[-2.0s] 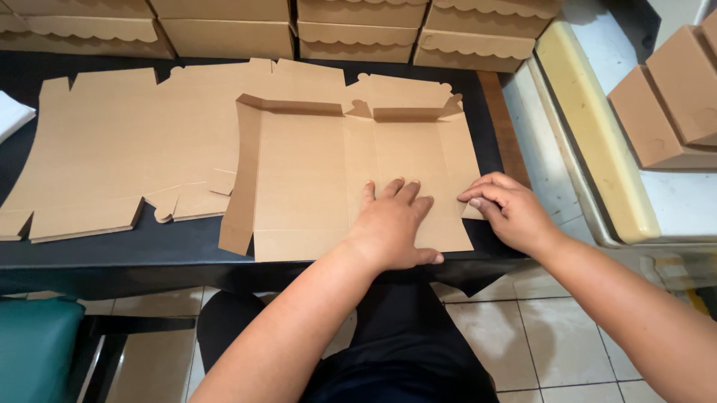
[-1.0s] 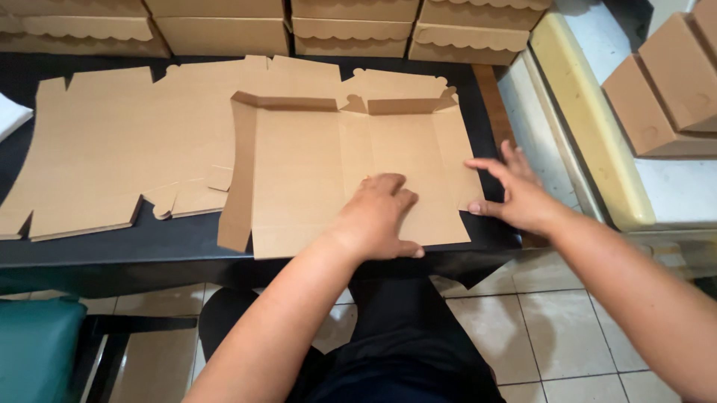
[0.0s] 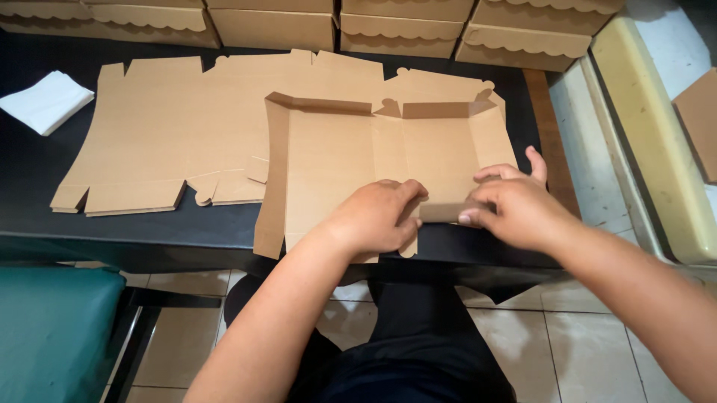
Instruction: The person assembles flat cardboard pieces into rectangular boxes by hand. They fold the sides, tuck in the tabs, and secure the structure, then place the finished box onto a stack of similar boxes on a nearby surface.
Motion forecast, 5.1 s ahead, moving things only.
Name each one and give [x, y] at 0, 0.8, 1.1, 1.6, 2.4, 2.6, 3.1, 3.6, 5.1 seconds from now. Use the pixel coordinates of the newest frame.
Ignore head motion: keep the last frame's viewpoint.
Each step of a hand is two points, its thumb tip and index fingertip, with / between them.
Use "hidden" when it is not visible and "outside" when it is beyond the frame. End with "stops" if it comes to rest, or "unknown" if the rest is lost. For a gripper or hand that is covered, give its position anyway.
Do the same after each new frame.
brown cardboard box blank with folded flaps: [388, 174] [383, 169] [387, 172] [388, 180] [382, 171] [382, 171] [376, 188] [372, 176] [372, 172]
left hand: [419, 224]/[422, 191] [420, 220]/[413, 174] [419, 221]/[411, 178] [373, 224]/[377, 205] [384, 233]/[367, 208] [382, 233]/[369, 205] [284, 244]/[290, 230] [299, 271]/[291, 240] [310, 247]/[292, 215]
right hand: [462, 223]/[468, 212] [461, 220]/[462, 182] [472, 224]/[465, 181] [408, 274]/[401, 224] [394, 220]/[397, 202] [398, 232]/[397, 197] [381, 251]/[360, 241] [356, 242]/[347, 231] [373, 230]/[367, 190]

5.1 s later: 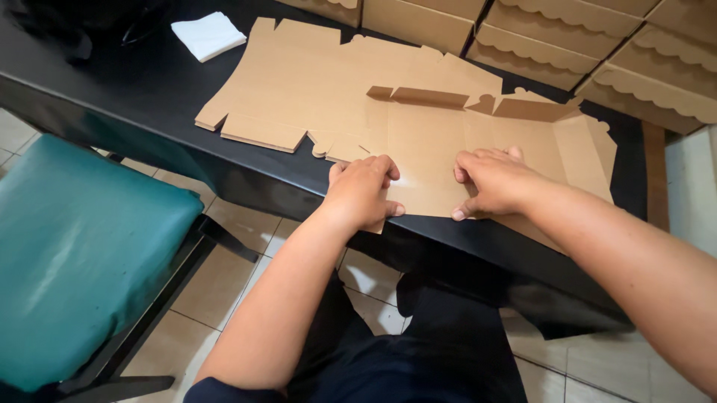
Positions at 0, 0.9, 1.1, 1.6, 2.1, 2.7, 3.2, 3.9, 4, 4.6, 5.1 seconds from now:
brown cardboard box blank with folded flaps: [479, 163] [483, 161] [484, 161] [484, 160] [485, 157] [479, 161] [482, 156] [534, 56] [528, 46] [518, 30] [493, 36]
left hand: [399, 214]/[392, 179] [366, 228]/[377, 207] [377, 206]/[375, 191] [381, 207]/[368, 177] [387, 206]/[362, 178] [381, 208]/[360, 176] [375, 189]/[364, 160] [404, 52]/[398, 17] [450, 40]/[442, 10] [579, 53]/[576, 47] [565, 62]/[568, 60]
right hand: [458, 219]/[464, 181] [466, 219]/[468, 190] [466, 221]/[468, 191] [452, 220]/[450, 189] [422, 214]/[428, 178] [464, 220]/[462, 184] [576, 162]/[588, 150] [641, 83]/[676, 34] [644, 77]/[689, 24] [653, 96]/[625, 108] [662, 87]/[651, 87]

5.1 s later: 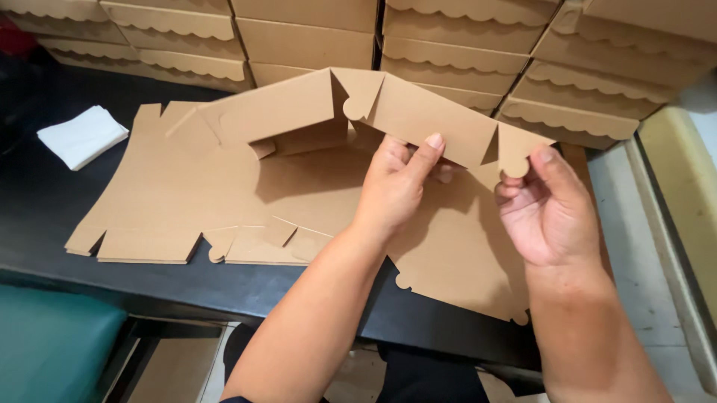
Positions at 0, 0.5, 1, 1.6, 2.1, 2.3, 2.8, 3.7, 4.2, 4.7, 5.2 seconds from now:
brown cardboard box blank with folded flaps: [358, 116] [364, 121] [359, 119] [383, 120] [415, 132] [426, 130] [410, 135] [415, 135] [413, 131] [409, 124] [416, 135]
left hand: [438, 136]/[443, 130] [468, 161]/[468, 147] [459, 154]/[469, 152] [466, 164]/[468, 147] [489, 166]/[488, 107] [481, 172]/[486, 114] [467, 166]/[478, 162] [464, 165]/[475, 161] [459, 163]/[473, 163] [463, 165]/[455, 158] [463, 164]/[465, 147]
right hand: [544, 151]/[534, 151] [567, 151]/[561, 156] [550, 159]/[556, 162] [505, 202]/[493, 166] [513, 197]/[524, 186] [514, 174]/[525, 178] [503, 167]/[513, 168] [505, 166]/[525, 162] [498, 172]/[514, 171] [497, 173]/[500, 165] [467, 186]/[501, 127]

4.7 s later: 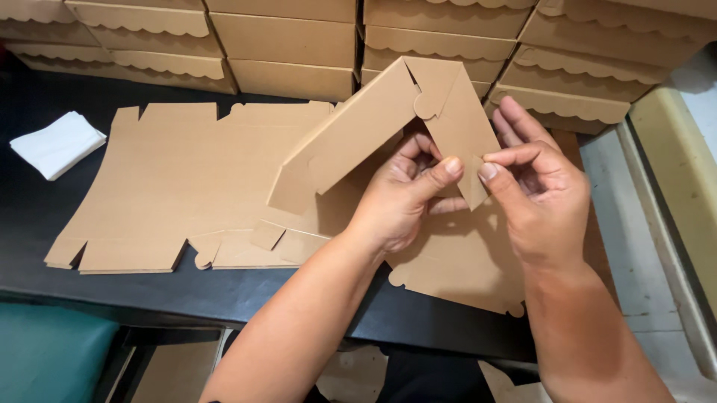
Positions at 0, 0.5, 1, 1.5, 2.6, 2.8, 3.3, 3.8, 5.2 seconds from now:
brown cardboard box blank with folded flaps: [394, 121] [402, 132] [366, 107] [373, 123] [321, 80] [354, 97] [369, 144] [384, 134] [392, 142]
left hand: [452, 161]/[444, 154] [452, 159]/[453, 142] [436, 154]/[425, 137] [449, 163]/[440, 145] [435, 189]/[435, 140] [429, 206]/[444, 174] [441, 172]/[435, 159] [456, 168]/[461, 152] [457, 159]/[459, 157]
right hand: [487, 168]/[490, 159] [457, 183]/[488, 120] [442, 198]/[474, 113] [474, 161]/[482, 121] [461, 162]/[459, 130] [486, 141]/[479, 131] [465, 163]/[487, 112] [493, 154]/[478, 162] [491, 146]/[509, 142]

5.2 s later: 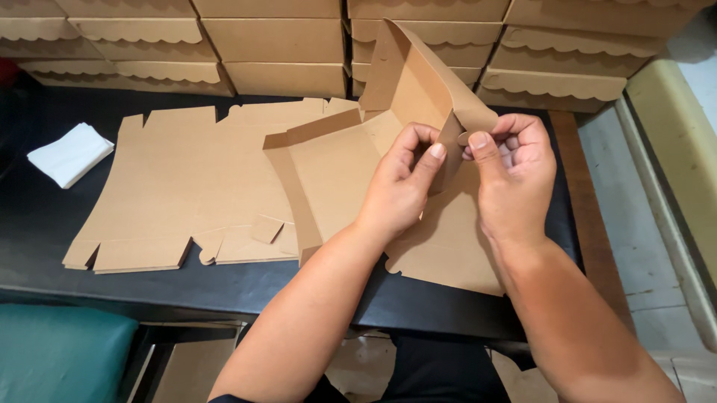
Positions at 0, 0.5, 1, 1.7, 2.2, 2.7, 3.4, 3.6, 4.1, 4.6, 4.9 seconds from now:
brown cardboard box blank with folded flaps: [379, 134] [393, 131] [391, 131] [402, 126] [405, 121] [399, 122] [381, 106] [381, 106] [389, 109] [411, 104] [417, 103]
left hand: [444, 147]/[446, 146] [452, 158]/[448, 153] [450, 156]/[445, 153] [447, 156]/[435, 154] [446, 154]/[441, 135] [441, 161]/[430, 161] [383, 128]/[370, 114] [376, 123]/[361, 99] [401, 129]/[413, 137] [407, 137]/[418, 117] [409, 134]/[420, 121]
right hand: [475, 133]/[493, 128] [479, 132]/[498, 128] [470, 136]/[488, 134] [476, 131]/[481, 135] [453, 150]/[470, 124] [451, 150]/[454, 129] [406, 198]/[444, 109] [415, 177]/[444, 107] [435, 185]/[456, 111] [442, 168]/[455, 136] [426, 188]/[436, 160]

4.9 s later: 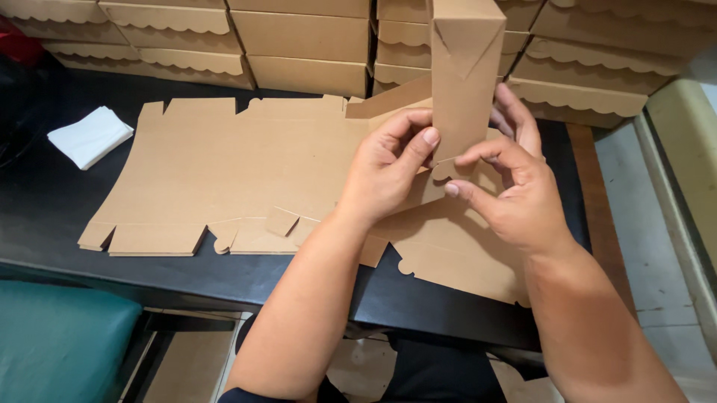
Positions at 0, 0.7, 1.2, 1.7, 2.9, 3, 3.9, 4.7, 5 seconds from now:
brown cardboard box blank with folded flaps: [443, 103] [431, 100] [434, 100] [418, 102] [418, 103] [418, 102] [422, 104] [376, 107] [370, 105]
left hand: [432, 133]/[444, 121] [433, 143]/[436, 119] [436, 146]/[436, 133] [449, 151]/[453, 131] [457, 154]/[457, 136] [456, 154]/[457, 137] [460, 161]/[451, 150] [460, 180]/[459, 157] [443, 176]/[455, 160]
right hand: [446, 188]/[459, 160] [441, 175]/[451, 151] [449, 174]/[469, 166] [480, 152]/[493, 153] [484, 149]/[499, 149] [483, 150]/[496, 148] [476, 154]/[485, 146] [465, 165]/[477, 147] [482, 149]/[478, 140]

